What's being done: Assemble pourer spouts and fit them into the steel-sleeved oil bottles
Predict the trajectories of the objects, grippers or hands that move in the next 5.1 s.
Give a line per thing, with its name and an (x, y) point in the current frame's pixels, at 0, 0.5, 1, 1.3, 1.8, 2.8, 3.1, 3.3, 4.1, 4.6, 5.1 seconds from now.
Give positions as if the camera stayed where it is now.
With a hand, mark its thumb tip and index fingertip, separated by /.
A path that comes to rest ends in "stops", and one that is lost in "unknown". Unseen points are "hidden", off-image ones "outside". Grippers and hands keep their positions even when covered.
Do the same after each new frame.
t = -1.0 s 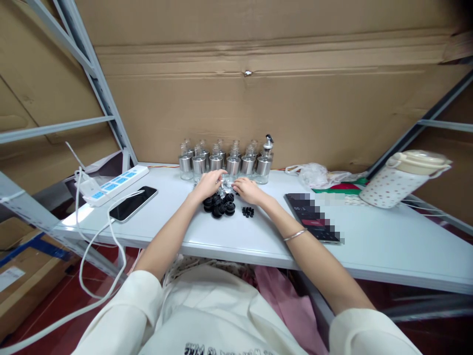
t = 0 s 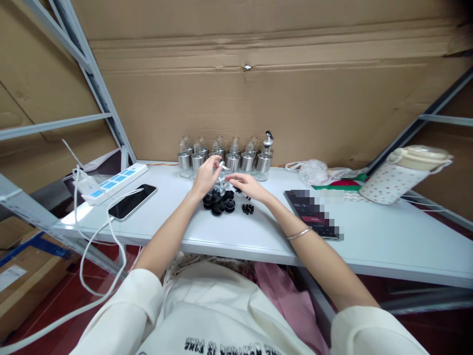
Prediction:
silver pourer spout body: (222, 166) (235, 169) (239, 174) (239, 176) (236, 178) stops
left hand: (220, 168)/(222, 160) (231, 174)/(234, 165) (238, 187)/(237, 174) (240, 193)/(237, 179) (245, 195)/(232, 186) (243, 186)/(224, 188) (242, 186)/(224, 188) (242, 186)/(224, 188) (237, 186)/(227, 189) stops
right hand: (230, 181)/(224, 181) (240, 169)/(241, 174) (242, 173)/(243, 176) (242, 171)/(243, 175) (239, 174)/(241, 176) (243, 203)/(242, 204) (241, 196)/(245, 200) (243, 200)/(244, 200) (245, 170)/(243, 171) (243, 170)/(242, 173) (241, 170)/(236, 176)

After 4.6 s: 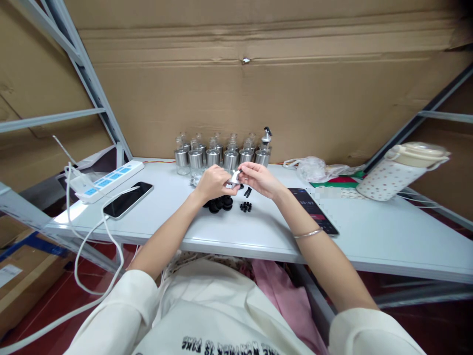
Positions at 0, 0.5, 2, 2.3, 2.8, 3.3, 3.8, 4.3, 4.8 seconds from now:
silver pourer spout body: (234, 177) (234, 177) (246, 163) (245, 165) (244, 166) (240, 169) (241, 168) (246, 167) (241, 170)
black round spout collar: hidden hidden hidden (226, 190) (226, 190) (232, 182) (236, 180) (236, 177) (237, 174)
left hand: (235, 185)/(224, 187) (235, 184)/(225, 186) (220, 181)/(225, 185) (226, 183)/(229, 186) (230, 185)/(227, 188) (231, 175)/(230, 178) (231, 183)/(231, 181) stops
right hand: (241, 167)/(240, 170) (238, 167)/(233, 173) (249, 155)/(253, 165) (247, 156)/(252, 165) (247, 157)/(250, 165) (243, 159)/(245, 169) (246, 158)/(248, 165) (248, 155)/(249, 163) (241, 161)/(242, 168)

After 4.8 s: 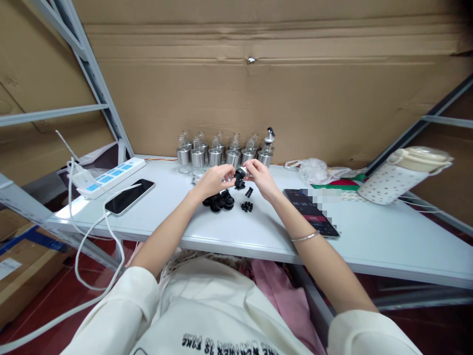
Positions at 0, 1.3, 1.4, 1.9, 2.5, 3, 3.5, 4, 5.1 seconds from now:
silver pourer spout body: (243, 170) (239, 175) (239, 175) (238, 176) (238, 176) (235, 173) stops
left hand: (233, 180)/(233, 178) (231, 186)/(241, 176) (231, 186)/(241, 176) (231, 186)/(238, 178) (232, 187)/(238, 181) (231, 178)/(239, 169) (232, 174)/(235, 165) (230, 178)/(225, 179) (231, 181)/(223, 180)
right hand: (244, 161)/(244, 167) (240, 167)/(243, 175) (239, 167)/(242, 176) (238, 168)/(242, 176) (237, 169)/(242, 177) (239, 171)/(237, 171) (235, 176)/(236, 172) (236, 178)/(235, 172) (236, 182)/(238, 176)

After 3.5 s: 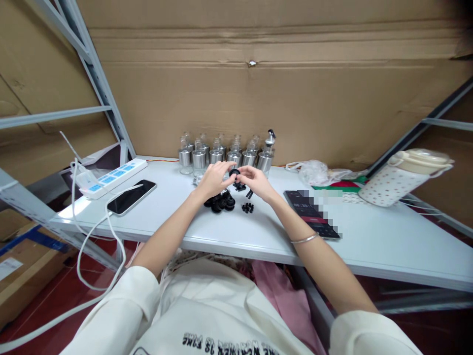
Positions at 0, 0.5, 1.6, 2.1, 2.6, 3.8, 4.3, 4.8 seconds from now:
left hand: (233, 176)/(236, 166) (232, 179)/(227, 180) (232, 182)/(225, 182) (235, 176)/(235, 168) (240, 179)/(241, 167) (227, 182)/(236, 166) (227, 185)/(240, 170) (228, 183)/(242, 168)
right hand: (236, 177)/(237, 173) (237, 179)/(236, 174) (237, 183)/(240, 177) (237, 176)/(242, 169) (239, 175)/(237, 171) (247, 176)/(250, 177) (239, 173)/(244, 171) (240, 173)/(243, 171)

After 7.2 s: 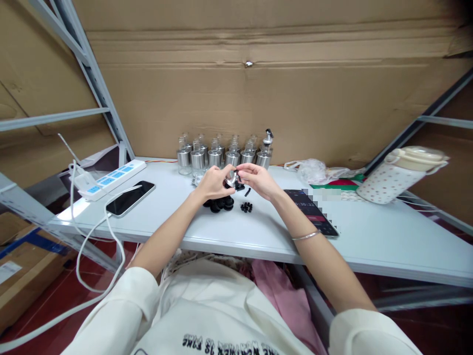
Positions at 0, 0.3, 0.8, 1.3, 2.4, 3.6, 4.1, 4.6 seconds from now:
left hand: (231, 188)/(235, 174) (233, 188)/(234, 174) (232, 189)/(234, 174) (230, 185)/(235, 171) (230, 187)/(236, 169) (232, 188)/(234, 175) (231, 188)/(234, 175) (229, 185)/(236, 164)
right hand: (239, 173)/(238, 169) (238, 174)/(231, 179) (239, 174)/(230, 179) (237, 172)/(237, 177) (238, 170)/(242, 174) (238, 180)/(233, 175) stops

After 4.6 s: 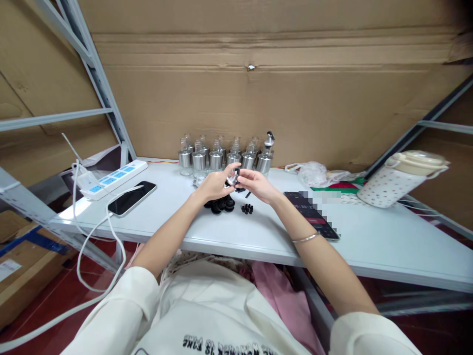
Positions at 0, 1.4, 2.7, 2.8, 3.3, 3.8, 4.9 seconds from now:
silver pourer spout body: (232, 179) (235, 176) (244, 174) (248, 169) (242, 163) (257, 145) (271, 150)
black round spout collar: (228, 183) hidden hidden hidden hidden hidden (264, 151)
small black spout lever: (237, 173) (239, 176) (242, 169) (246, 165) (238, 160) hidden (288, 148)
steel-sleeved glass oil bottle: (249, 161) (249, 161) (249, 161) (249, 161) (249, 161) (249, 161) (231, 170)
left hand: (230, 186)/(238, 165) (232, 169)/(231, 174) (236, 175)/(236, 170) (235, 176)/(237, 169) (225, 169)/(223, 163) (223, 169)/(222, 164) (228, 179)/(225, 162)
right hand: (237, 179)/(231, 176) (232, 180)/(233, 177) (243, 163)/(243, 176) (236, 170)/(245, 171) (235, 165)/(236, 165) (254, 153)/(245, 145) (283, 143)/(261, 151)

